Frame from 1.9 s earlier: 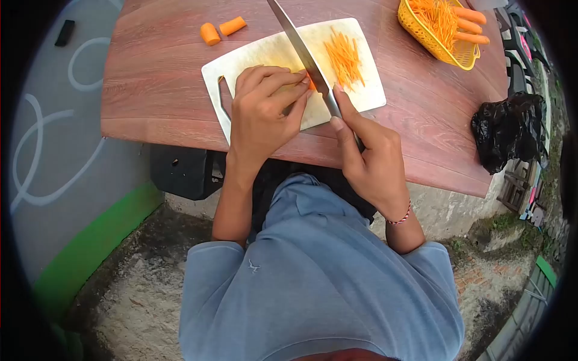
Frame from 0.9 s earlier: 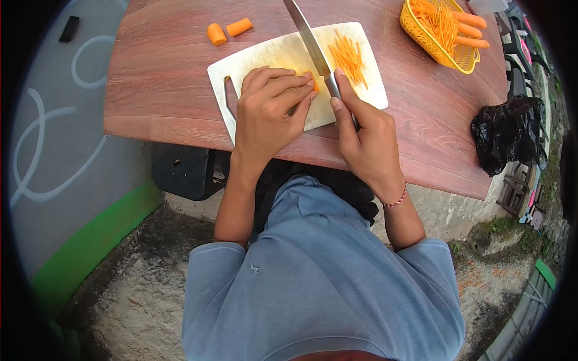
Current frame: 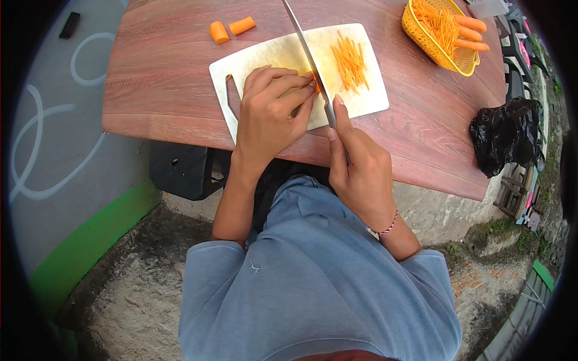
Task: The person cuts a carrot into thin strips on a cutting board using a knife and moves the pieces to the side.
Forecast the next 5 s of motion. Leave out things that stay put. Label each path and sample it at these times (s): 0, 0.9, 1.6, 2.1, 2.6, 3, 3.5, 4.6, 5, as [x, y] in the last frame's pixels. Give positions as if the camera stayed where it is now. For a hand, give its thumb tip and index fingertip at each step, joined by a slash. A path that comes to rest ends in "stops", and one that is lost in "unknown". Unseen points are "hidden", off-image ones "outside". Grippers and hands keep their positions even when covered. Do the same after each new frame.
large steel kitchen knife: [316, 74] [320, 74] [313, 77] [325, 60] [347, 77] [351, 82] [320, 82] [311, 80] [303, 71]
carrot piece: [312, 83] [312, 83] [308, 81] [310, 81] [310, 82] [301, 84] [305, 87] [300, 85] [300, 85]
left hand: [307, 95]/[311, 85] [308, 95]/[311, 87] [306, 96]/[310, 87] [309, 96]/[311, 86] [301, 88]/[309, 75] [295, 84]/[293, 78] [300, 98]/[294, 85] [291, 98]/[298, 88] unknown
right hand: [328, 139]/[335, 96] [337, 126]/[338, 92] [326, 140]/[329, 100] [338, 106]/[341, 75] [358, 131]/[362, 99] [363, 137]/[368, 106] [338, 140]/[338, 107] [325, 136]/[326, 101] [315, 116]/[317, 85]

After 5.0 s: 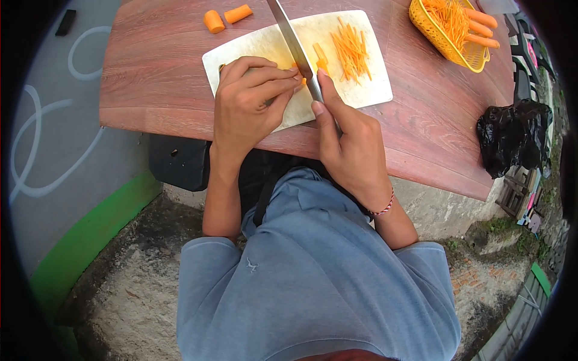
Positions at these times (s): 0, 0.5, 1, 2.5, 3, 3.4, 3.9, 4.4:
large steel kitchen knife: [302, 61] [317, 65] [311, 76] [304, 70] [304, 71] [301, 70] [296, 69] [312, 55]
right hand: [314, 109]/[317, 76] [334, 113]/[334, 80] [326, 127]/[326, 91] [319, 121]/[321, 87] [318, 124]/[320, 88] [314, 124]/[319, 86] [311, 123]/[314, 85] [326, 100]/[329, 70]

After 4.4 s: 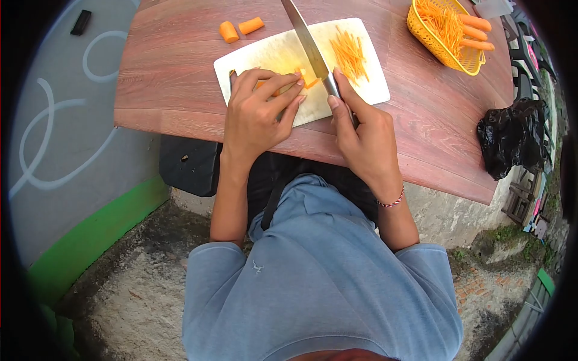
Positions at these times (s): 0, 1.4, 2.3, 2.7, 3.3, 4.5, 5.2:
large steel kitchen knife: [318, 63] [297, 82] [340, 72] [356, 69] [352, 66] [343, 71] [347, 73]
carrot piece: [300, 77] hidden [318, 77] [300, 83] [288, 77] [294, 74] [286, 83]
left hand: [298, 99]/[300, 85] [323, 101]/[313, 79] [324, 85]/[317, 64] [302, 88]/[298, 75] [295, 91]/[297, 81] [310, 87]/[306, 82] outside/[377, 346]
right hand: [331, 104]/[334, 77] [326, 139]/[326, 107] unknown

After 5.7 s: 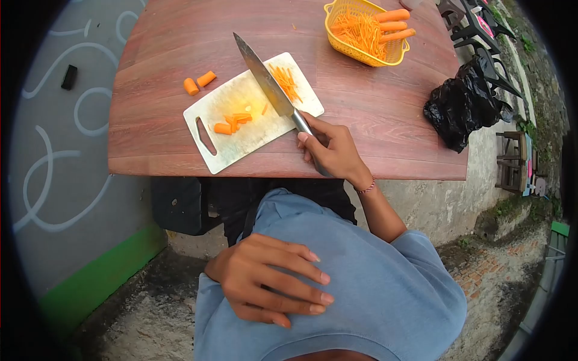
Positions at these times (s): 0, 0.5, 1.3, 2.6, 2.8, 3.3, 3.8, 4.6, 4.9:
large steel kitchen knife: [281, 102] [280, 101] [269, 95] [268, 90] [268, 95] [270, 98] [268, 99] [263, 95] [261, 81]
carrot piece: [238, 119] [249, 118] [261, 114] stops
left hand: [292, 326]/[311, 308] [262, 129]/[261, 116] [264, 124]/[264, 112] [266, 128]/[265, 114] stops
right hand: [300, 136]/[295, 112] [295, 137]/[295, 113] [289, 134]/[287, 113] [284, 124]/[285, 102] [285, 132]/[285, 109] [286, 136]/[286, 113] [285, 138]/[284, 116] [279, 135]/[278, 111] [276, 112]/[277, 90]

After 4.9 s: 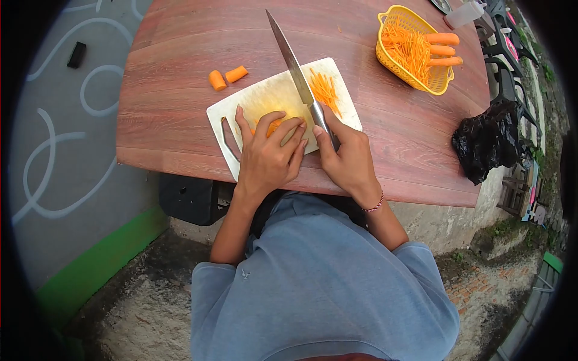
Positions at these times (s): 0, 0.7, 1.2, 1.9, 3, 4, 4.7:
large steel kitchen knife: [304, 90] [310, 113] [316, 110] [313, 111] [306, 117] [304, 110] [295, 99]
carrot piece: [299, 124] [277, 128] [274, 132] [297, 119] stops
left hand: [302, 144]/[302, 127] [281, 135]/[276, 120] [282, 133]/[280, 127] [296, 130]/[294, 122] [298, 125]/[299, 121] stops
right hand: [318, 129]/[320, 103] [325, 155]/[325, 131] [331, 153]/[332, 128] [329, 154]/[329, 129] [326, 165]/[326, 136] [326, 153]/[326, 127] [309, 139]/[314, 110]

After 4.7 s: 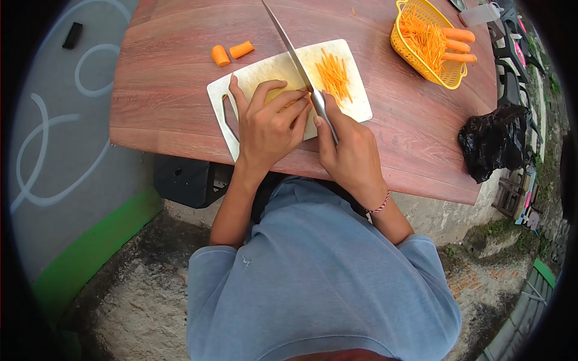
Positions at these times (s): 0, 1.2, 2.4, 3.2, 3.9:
large steel kitchen knife: [305, 79] [308, 84] [312, 98] [329, 79] [326, 89]
carrot piece: [307, 97] [308, 99] [306, 101] [314, 94] [274, 110]
left hand: [305, 108]/[306, 102] [307, 112]/[305, 104] [307, 113]/[305, 105] [312, 113]/[314, 101] [280, 120]/[285, 109]
right hand: [318, 122]/[325, 92] [318, 131]/[325, 102] [323, 151]/[332, 121] [343, 124]/[346, 99] [343, 133]/[346, 109]

